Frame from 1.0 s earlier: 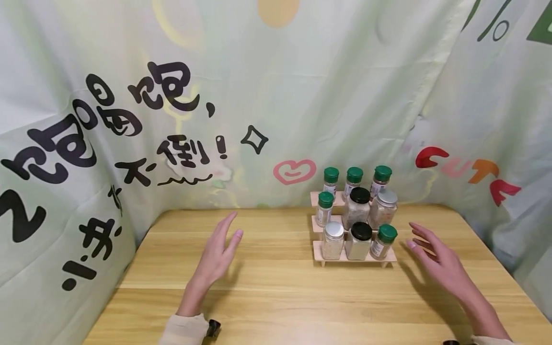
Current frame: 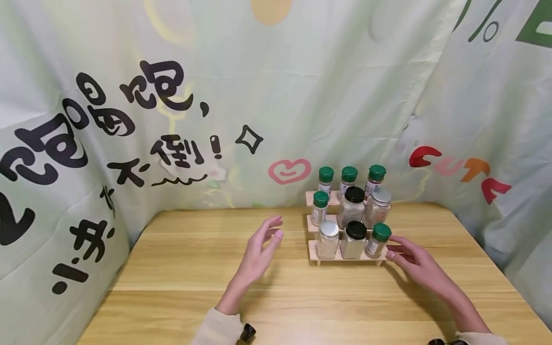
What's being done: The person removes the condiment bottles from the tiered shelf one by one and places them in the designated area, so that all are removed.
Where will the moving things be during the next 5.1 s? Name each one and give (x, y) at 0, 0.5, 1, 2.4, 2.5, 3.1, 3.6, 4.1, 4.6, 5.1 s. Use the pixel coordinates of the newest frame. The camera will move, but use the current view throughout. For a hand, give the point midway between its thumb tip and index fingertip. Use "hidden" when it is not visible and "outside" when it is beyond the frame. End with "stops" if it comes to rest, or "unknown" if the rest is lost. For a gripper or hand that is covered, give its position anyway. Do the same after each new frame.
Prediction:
small glass spice jar with silver lid: (328, 240) (328, 240) (328, 239) (323, 242) (320, 240) (297, 229) (292, 227) (290, 216) stops
left hand: (287, 226) (313, 229) (332, 231) (331, 233) (327, 231) (303, 221) (298, 218) (295, 208) stops

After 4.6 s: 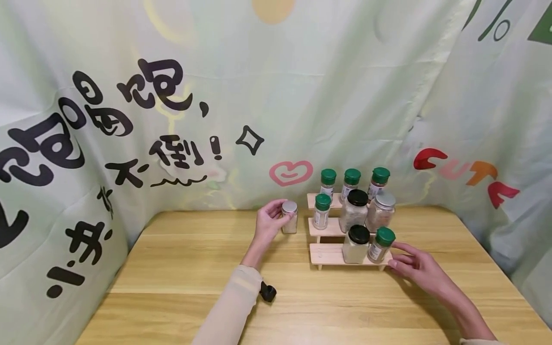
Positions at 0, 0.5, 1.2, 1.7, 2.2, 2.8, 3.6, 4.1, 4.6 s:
left hand: (294, 208) (295, 208) (291, 207) (286, 209) (293, 214) (315, 227) (346, 235) (360, 236) (367, 235)

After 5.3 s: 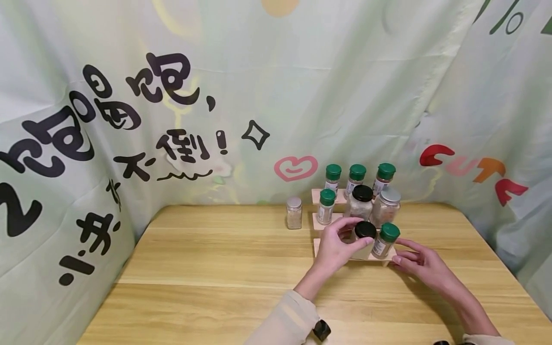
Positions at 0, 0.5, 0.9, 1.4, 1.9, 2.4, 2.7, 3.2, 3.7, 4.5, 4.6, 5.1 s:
small glass spice jar with black lid: (362, 241) (363, 242) (361, 241) (354, 243) (346, 242) (329, 237) (320, 232) (302, 225) (286, 221) (273, 216) stops
left hand: (374, 232) (373, 233) (372, 234) (364, 234) (355, 234) (337, 228) (327, 223) (308, 215) (292, 212) (277, 207) (276, 206) (273, 205)

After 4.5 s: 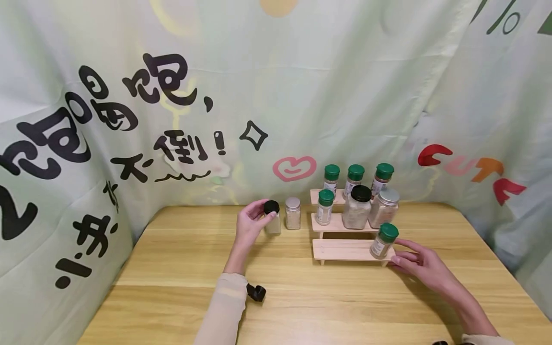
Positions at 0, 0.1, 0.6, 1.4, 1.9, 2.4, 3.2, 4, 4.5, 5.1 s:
left hand: (276, 208) (275, 207) (272, 206) (272, 203) (273, 199) (296, 209) (324, 228) (352, 236) (373, 234) (393, 231)

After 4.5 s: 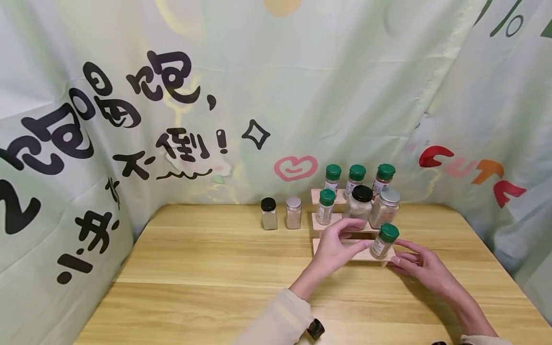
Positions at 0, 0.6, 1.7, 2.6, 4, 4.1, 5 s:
spice bottle with green cap: (385, 241) (385, 241) (384, 242) (363, 248) (316, 242) (313, 240) (287, 226)
left hand: (374, 234) (394, 232) (398, 233) (375, 240) (324, 234) (321, 232) (293, 218)

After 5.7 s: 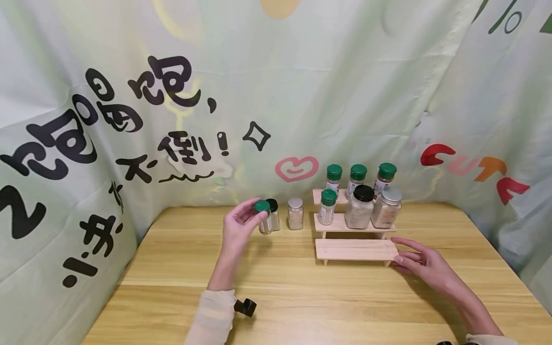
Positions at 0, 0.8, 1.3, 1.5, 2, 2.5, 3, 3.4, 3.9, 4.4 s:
spice bottle with green cap: (264, 217) (249, 216) (247, 216) (247, 216) (248, 216) (249, 216) (249, 217) (249, 217) (249, 217) hidden
left hand: (267, 208) (250, 207) (247, 207) (248, 207) (249, 208) (246, 205) (244, 201) (249, 202) (257, 203) (270, 206)

